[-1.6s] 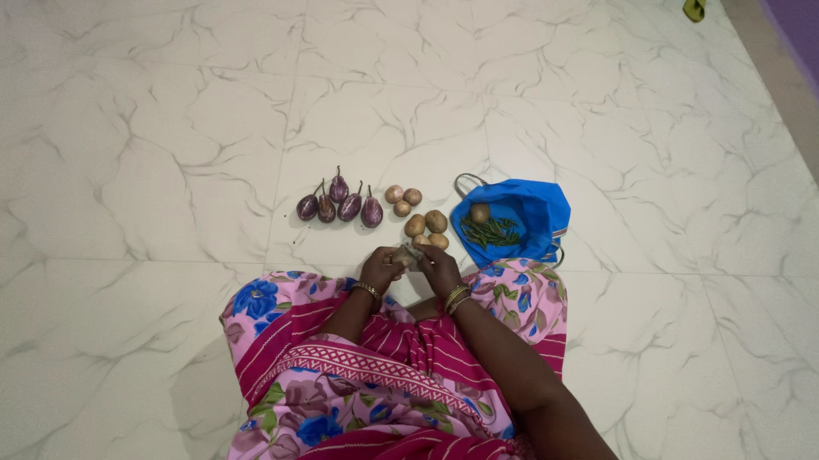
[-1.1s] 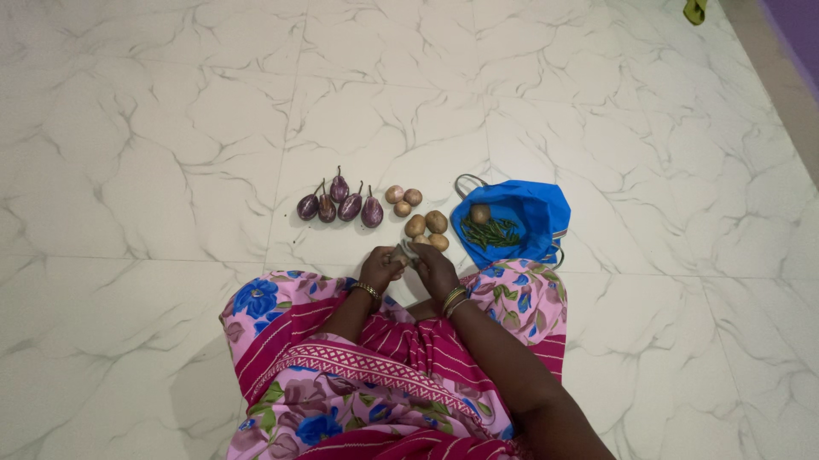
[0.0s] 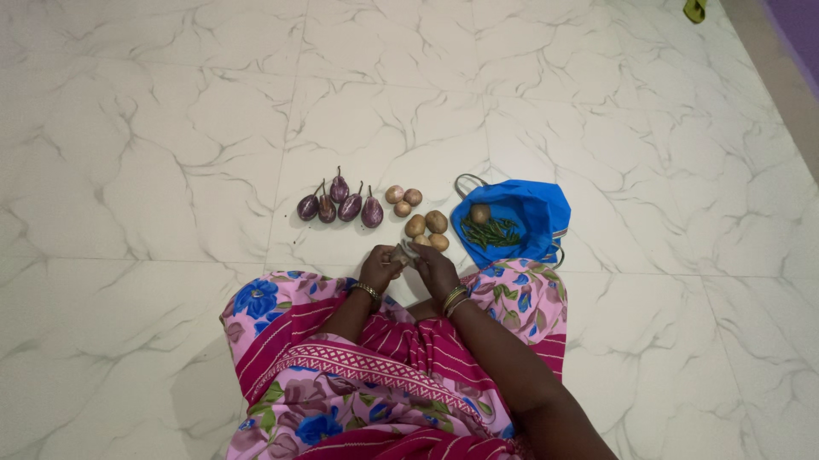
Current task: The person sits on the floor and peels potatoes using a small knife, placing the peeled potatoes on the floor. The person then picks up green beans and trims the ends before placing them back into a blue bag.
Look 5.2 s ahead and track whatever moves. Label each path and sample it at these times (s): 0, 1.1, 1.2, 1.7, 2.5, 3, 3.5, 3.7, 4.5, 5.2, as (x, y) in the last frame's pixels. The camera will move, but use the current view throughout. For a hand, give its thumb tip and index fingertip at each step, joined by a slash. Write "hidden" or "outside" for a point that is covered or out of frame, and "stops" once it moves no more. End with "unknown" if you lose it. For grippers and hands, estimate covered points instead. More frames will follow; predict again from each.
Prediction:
left hand: (404, 262)/(395, 252) (403, 264)/(393, 254) (404, 264)/(395, 253) (403, 263)/(395, 255) (412, 275)/(403, 262) (399, 259)/(392, 254) (411, 275)/(405, 265) (412, 275)/(407, 260) (412, 278)/(398, 265) (400, 264)/(398, 262)

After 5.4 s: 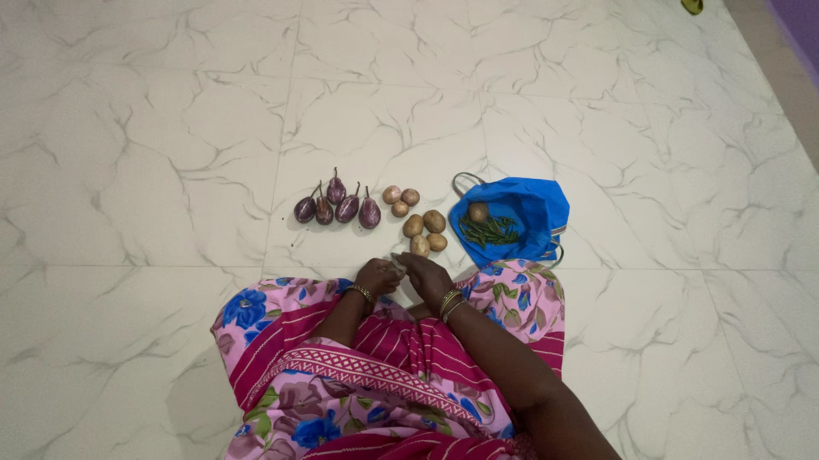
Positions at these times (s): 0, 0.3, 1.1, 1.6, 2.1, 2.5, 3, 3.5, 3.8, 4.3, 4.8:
brown potato: (394, 271) (398, 267) (401, 267) (398, 260) (389, 257) (391, 245) (403, 245) (401, 239) (391, 235) (391, 254) (375, 263)
small grey cloth: (397, 263) (405, 258) (408, 258) (410, 253) (398, 252) (406, 249) (409, 239) (407, 232) (404, 233) (395, 248) (380, 260)
left hand: (403, 272)/(402, 275) (399, 270)/(396, 261) (399, 271)/(397, 260) (394, 260)/(392, 252) (398, 263)/(395, 248) (399, 250)/(392, 234) (405, 250)/(401, 234) (404, 246)/(397, 233) (397, 242)/(385, 225) (394, 259)/(390, 242) (379, 255)/(373, 254)
right hand: (411, 272)/(399, 256) (413, 268)/(405, 249) (418, 268)/(407, 250) (417, 262)/(411, 245) (413, 269)/(403, 250) (417, 261)/(412, 242) (423, 249)/(415, 231) (419, 241)/(408, 221) (415, 242)/(407, 225) (408, 259)/(398, 241) (396, 278)/(382, 264)

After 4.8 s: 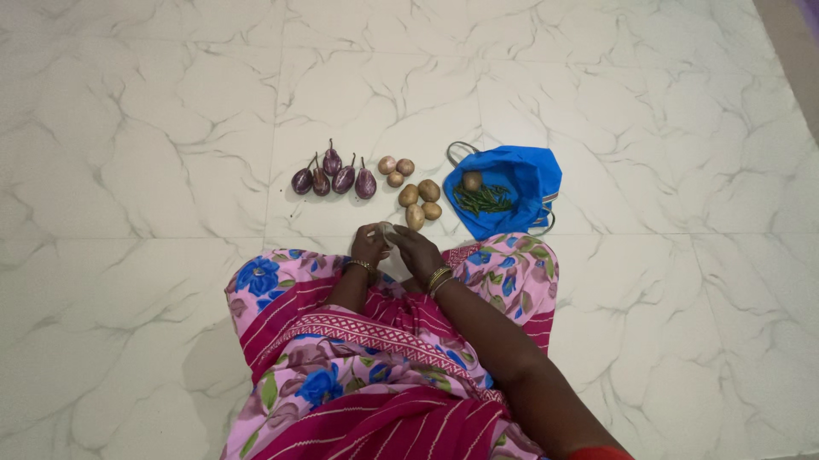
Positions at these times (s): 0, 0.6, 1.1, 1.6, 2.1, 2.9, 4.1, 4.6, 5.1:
brown potato: (381, 234) (393, 231) (383, 233) (396, 236) (380, 227) (399, 237) (398, 239) (386, 230) (388, 234)
small grey cloth: (388, 230) (406, 229) (390, 228) (402, 229) (392, 235) (404, 231) (405, 233) (400, 236) (394, 228)
left hand: (386, 226)/(379, 225) (394, 237)/(387, 223) (387, 235)/(380, 225) (399, 244)/(392, 225) (383, 228)/(373, 219) (402, 246)/(395, 226) (405, 248)/(397, 228) (391, 233)/(381, 222) (394, 238)/(384, 228)
right hand: (404, 248)/(390, 234) (412, 234)/(405, 217) (406, 247)/(390, 229) (411, 235)/(398, 220) (402, 242)/(391, 224) (413, 238)/(401, 220) (416, 238)/(403, 222) (412, 243)/(400, 223) (410, 248)/(392, 233)

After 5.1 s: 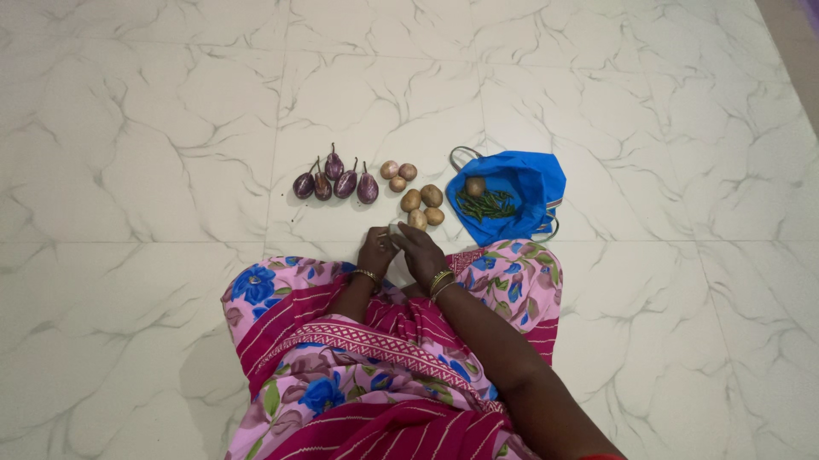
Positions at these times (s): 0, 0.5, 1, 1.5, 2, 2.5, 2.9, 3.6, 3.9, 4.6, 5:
right hand: (411, 251)/(394, 236) (415, 237)/(405, 223) (412, 243)/(400, 227) (409, 240)/(406, 224) (411, 244)/(396, 225) (409, 236)/(406, 224) (403, 244)/(398, 232) (413, 234)/(411, 219) stops

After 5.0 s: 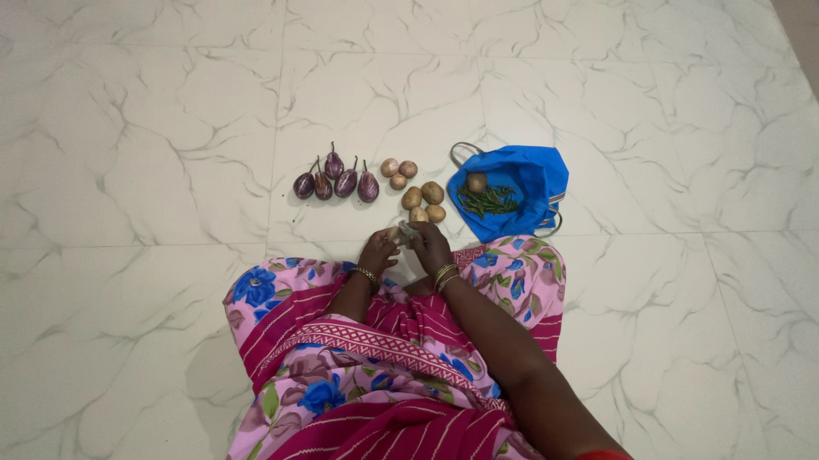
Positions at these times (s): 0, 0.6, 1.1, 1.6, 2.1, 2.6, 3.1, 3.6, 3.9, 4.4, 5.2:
right hand: (413, 238)/(410, 224) (410, 244)/(401, 231) (416, 237)/(414, 229) (411, 249)/(398, 239) (411, 239)/(405, 227) (413, 236)/(408, 228) (408, 247)/(397, 239) (413, 241)/(412, 231) (415, 241)/(411, 230) (404, 251)/(393, 241) (417, 238)/(413, 229)

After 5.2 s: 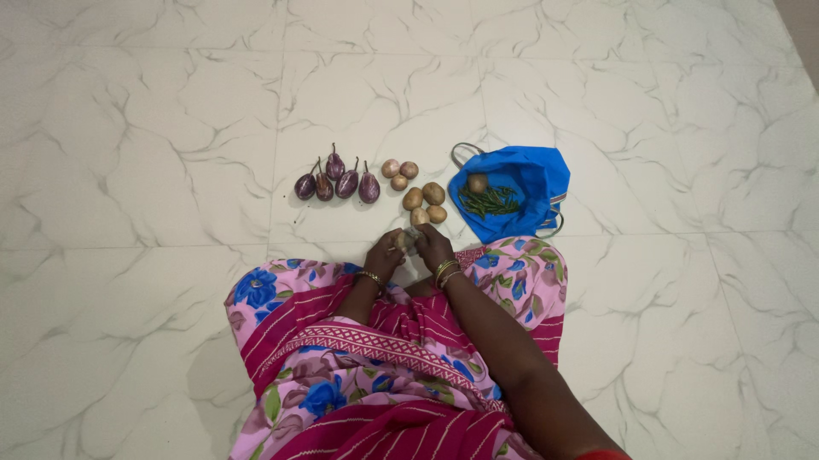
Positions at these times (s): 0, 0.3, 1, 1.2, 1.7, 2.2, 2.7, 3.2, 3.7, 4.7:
small grey cloth: (412, 236) (400, 236) (411, 239) (414, 238) (394, 238) (409, 240) (398, 238) (398, 235) (412, 236) (405, 237)
right hand: (418, 239)/(414, 230) (410, 244)/(403, 233) (411, 239)/(410, 234) (413, 239)/(413, 230) (407, 249)/(398, 241) (413, 239)/(410, 229) (410, 244)/(403, 236) (410, 244)/(401, 236) (416, 241)/(413, 231) (411, 244)/(405, 231)

